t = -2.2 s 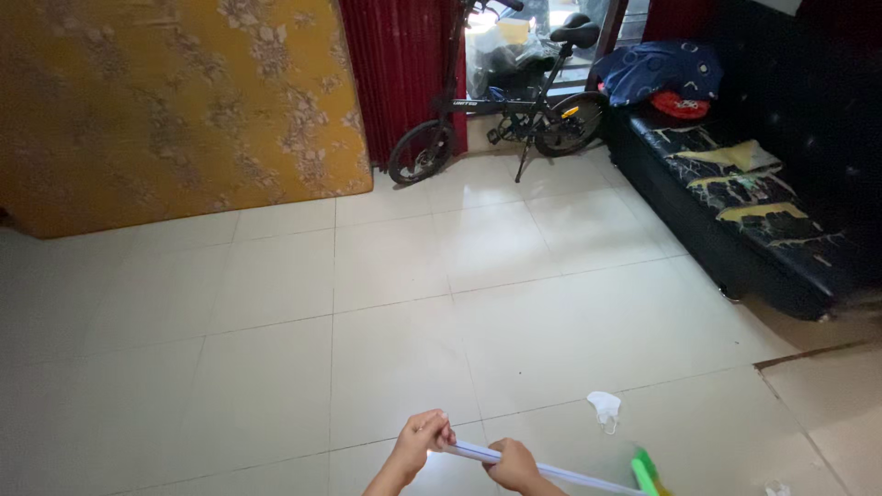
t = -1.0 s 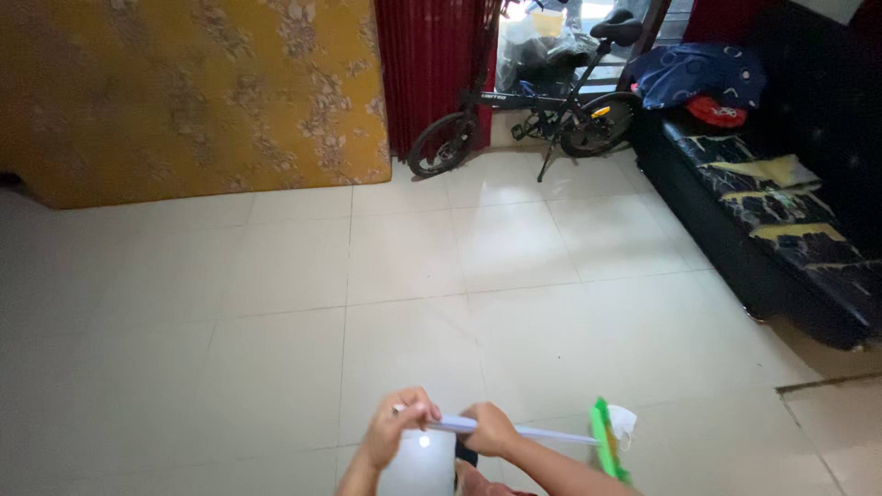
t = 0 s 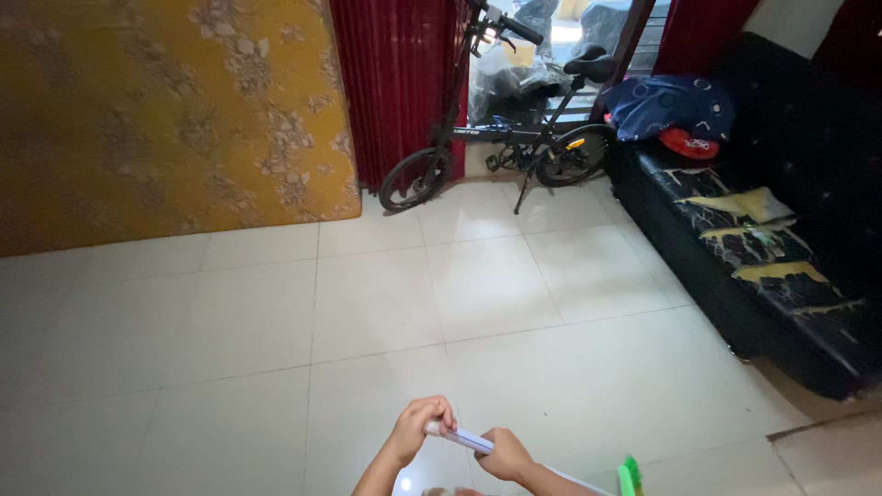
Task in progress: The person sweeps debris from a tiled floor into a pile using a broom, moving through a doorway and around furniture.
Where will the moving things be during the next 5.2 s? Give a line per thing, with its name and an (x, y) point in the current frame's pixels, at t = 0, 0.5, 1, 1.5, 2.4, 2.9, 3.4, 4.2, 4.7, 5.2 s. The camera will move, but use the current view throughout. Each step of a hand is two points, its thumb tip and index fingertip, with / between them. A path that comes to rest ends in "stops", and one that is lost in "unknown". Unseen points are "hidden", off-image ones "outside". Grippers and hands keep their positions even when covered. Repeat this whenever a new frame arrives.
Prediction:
green broom with pale handle: (531, 464) (345, 362) (446, 382) (302, 286) (429, 301) (341, 187) (411, 274) (361, 176) (439, 253) (406, 173)
left hand: (438, 404)/(443, 423) (398, 359)/(388, 376) (371, 337)/(378, 350) (292, 252)/(290, 263) (364, 250)/(369, 257) (405, 185)/(403, 192) (373, 223)/(373, 234) (370, 147)/(362, 154) (413, 194)/(411, 209) (412, 116)/(403, 131)
right hand: (478, 454)/(479, 454) (342, 388)/(341, 389) (407, 383)/(409, 385) (305, 305)/(302, 294) (398, 312)/(404, 314) (376, 205)/(358, 209) (393, 285)/(402, 286) (363, 201)/(359, 198) (428, 262)/(429, 266) (399, 205)/(404, 203)

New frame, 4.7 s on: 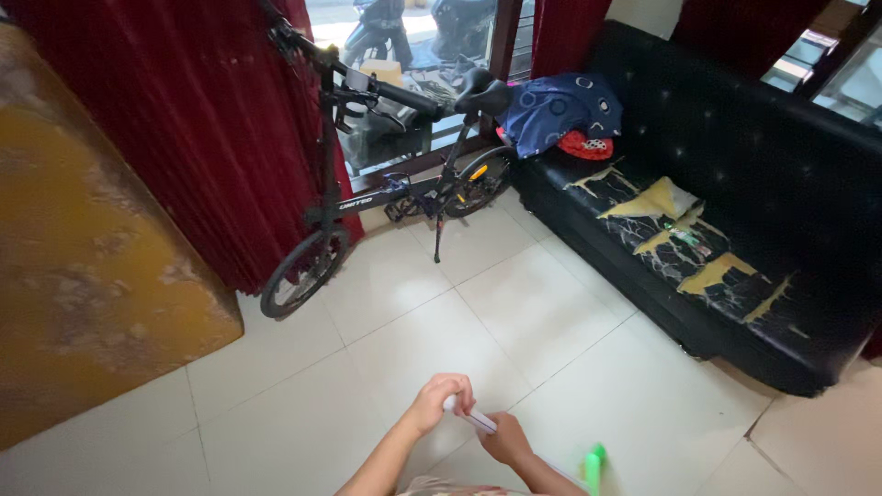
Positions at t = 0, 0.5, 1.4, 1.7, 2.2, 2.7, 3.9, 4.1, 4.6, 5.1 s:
green broom with pale handle: (507, 438) (451, 378) (520, 397) (476, 362) (445, 340) (536, 385) (571, 282) (599, 272) (629, 340) (622, 247)
left hand: (458, 386)/(462, 407) (482, 354)/(465, 373) (506, 331)/(498, 353) (485, 334)/(479, 347) (453, 305)/(443, 321) (496, 336)/(493, 351) (598, 239)/(582, 257) (668, 258)/(645, 263) (627, 288)/(616, 297) (671, 218)/(656, 227)
right hand: (477, 427)/(479, 429) (429, 386)/(430, 373) (497, 393)/(507, 401) (458, 372)/(455, 369) (431, 347)/(434, 341) (507, 385)/(508, 384) (541, 312)/(538, 312) (564, 303)/(559, 302) (597, 344)/(598, 345) (595, 263)/(590, 266)

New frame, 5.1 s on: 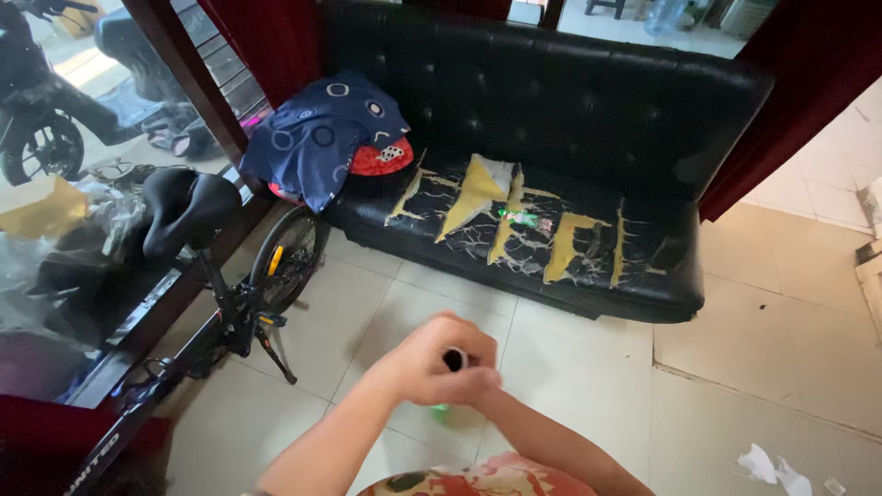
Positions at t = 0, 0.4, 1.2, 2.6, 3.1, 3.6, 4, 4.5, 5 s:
green broom with pale handle: (448, 379) (424, 353) (366, 261) (595, 184) (658, 177) (637, 303) (748, 297) (762, 381) (773, 402)
left hand: (487, 375)/(474, 378) (464, 337)/(451, 344) (419, 253)/(411, 262) (642, 125)/(616, 127) (638, 131)/(624, 131) (742, 224)/(713, 229) (791, 287)/(770, 281) outside/(857, 290) (831, 400)/(803, 384)
right hand: (429, 379)/(425, 380) (404, 355)/(402, 356) (376, 288)/(372, 289) (558, 210)/(561, 204) (625, 197)/(630, 210) (624, 319)/(620, 320) (727, 309)/(721, 299) (728, 373)/(725, 378) (721, 394)/(716, 398)

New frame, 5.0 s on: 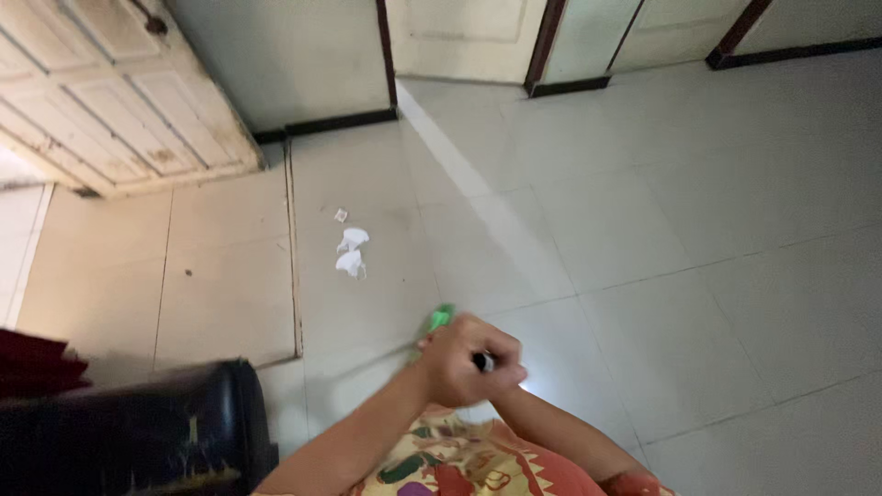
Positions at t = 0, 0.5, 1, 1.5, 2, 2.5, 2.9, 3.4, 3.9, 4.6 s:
green broom with pale handle: (462, 347) (374, 306) (411, 301) (314, 233) (523, 292) (438, 246) (468, 238) (379, 207) (390, 156) (380, 151)
left hand: (512, 373)/(490, 381) (317, 269)/(314, 290) (358, 279)/(352, 298) (375, 270)/(360, 271) (488, 249)/(473, 267) (557, 250)/(525, 253) (408, 174)/(402, 204) (439, 180)/(420, 200) (303, 75)/(339, 122) (455, 92)/(454, 115)
right hand: (437, 354)/(438, 354) (380, 322)/(389, 323) (392, 320)/(396, 320) (321, 265)/(320, 257) (489, 305)/(492, 302) (418, 273)/(411, 267) (439, 261)/(443, 262) (367, 239)/(368, 238) (381, 195)/(381, 194) (360, 193)/(365, 190)

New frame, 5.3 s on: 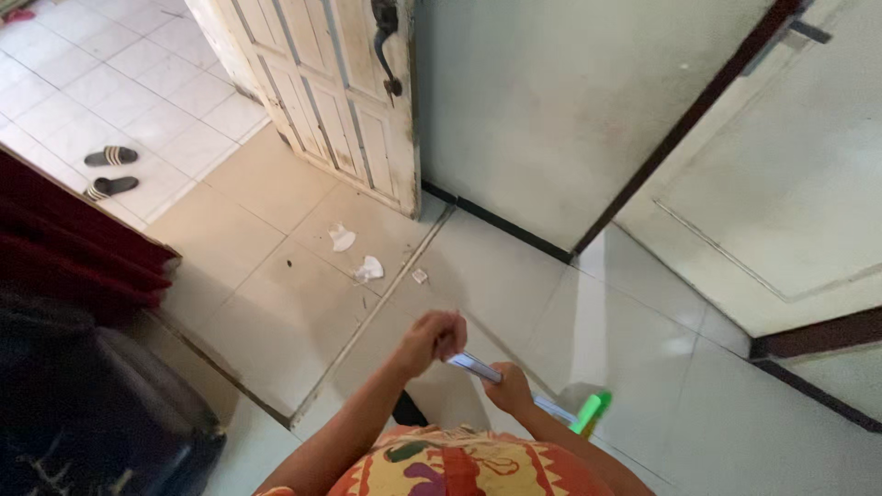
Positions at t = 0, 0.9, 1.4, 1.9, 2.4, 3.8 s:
green broom with pale handle: (510, 386) (470, 213) (375, 171) (353, 340) (347, 399) (259, 296)
left hand: (451, 309)/(456, 347) (417, 159)/(419, 182) (400, 83)/(389, 106) (282, 262)/(319, 274) (337, 368)/(363, 376) (264, 304)/(280, 297)
right hand: (479, 372)/(487, 378) (455, 236)/(460, 236) (397, 230)/(403, 228) (393, 380)/(390, 375) (378, 412)/(372, 410) (293, 330)/(293, 334)

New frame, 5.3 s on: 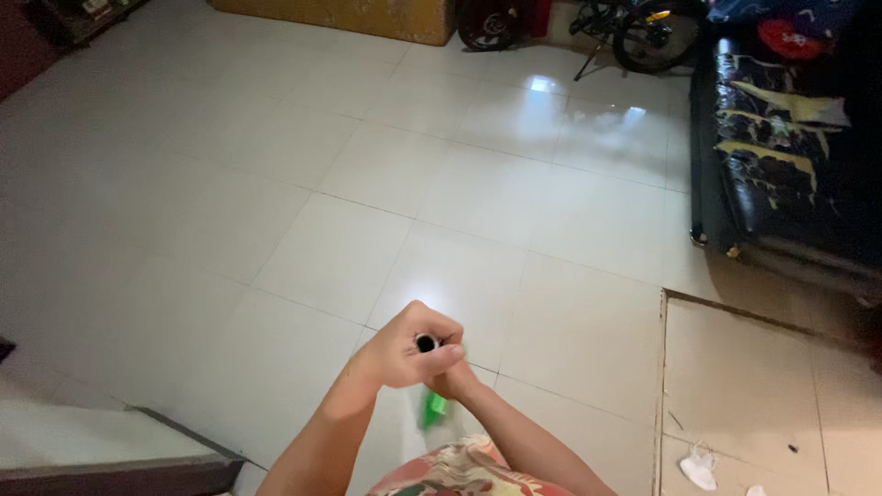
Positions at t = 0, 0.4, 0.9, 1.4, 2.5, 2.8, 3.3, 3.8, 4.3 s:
green broom with pale handle: (431, 372) (523, 420) (383, 405) (624, 482) (598, 270) (564, 171) (666, 244) (720, 100) (755, 11)
left hand: (462, 354)/(435, 357) (453, 354)/(446, 375) (435, 402)/(407, 426) (574, 447)/(571, 470) (565, 208)/(549, 224) (602, 107)/(577, 109) (686, 179)/(662, 190) (789, 37)/(764, 51) outside/(692, 3)
right hand: (417, 370)/(416, 359) (494, 409)/(495, 409) (360, 394)/(361, 387) (578, 472)/(580, 470) (563, 282)/(569, 288) (527, 214)/(528, 212) (621, 263)/(623, 271) (665, 136)/(669, 146) (710, 55)/(715, 57)

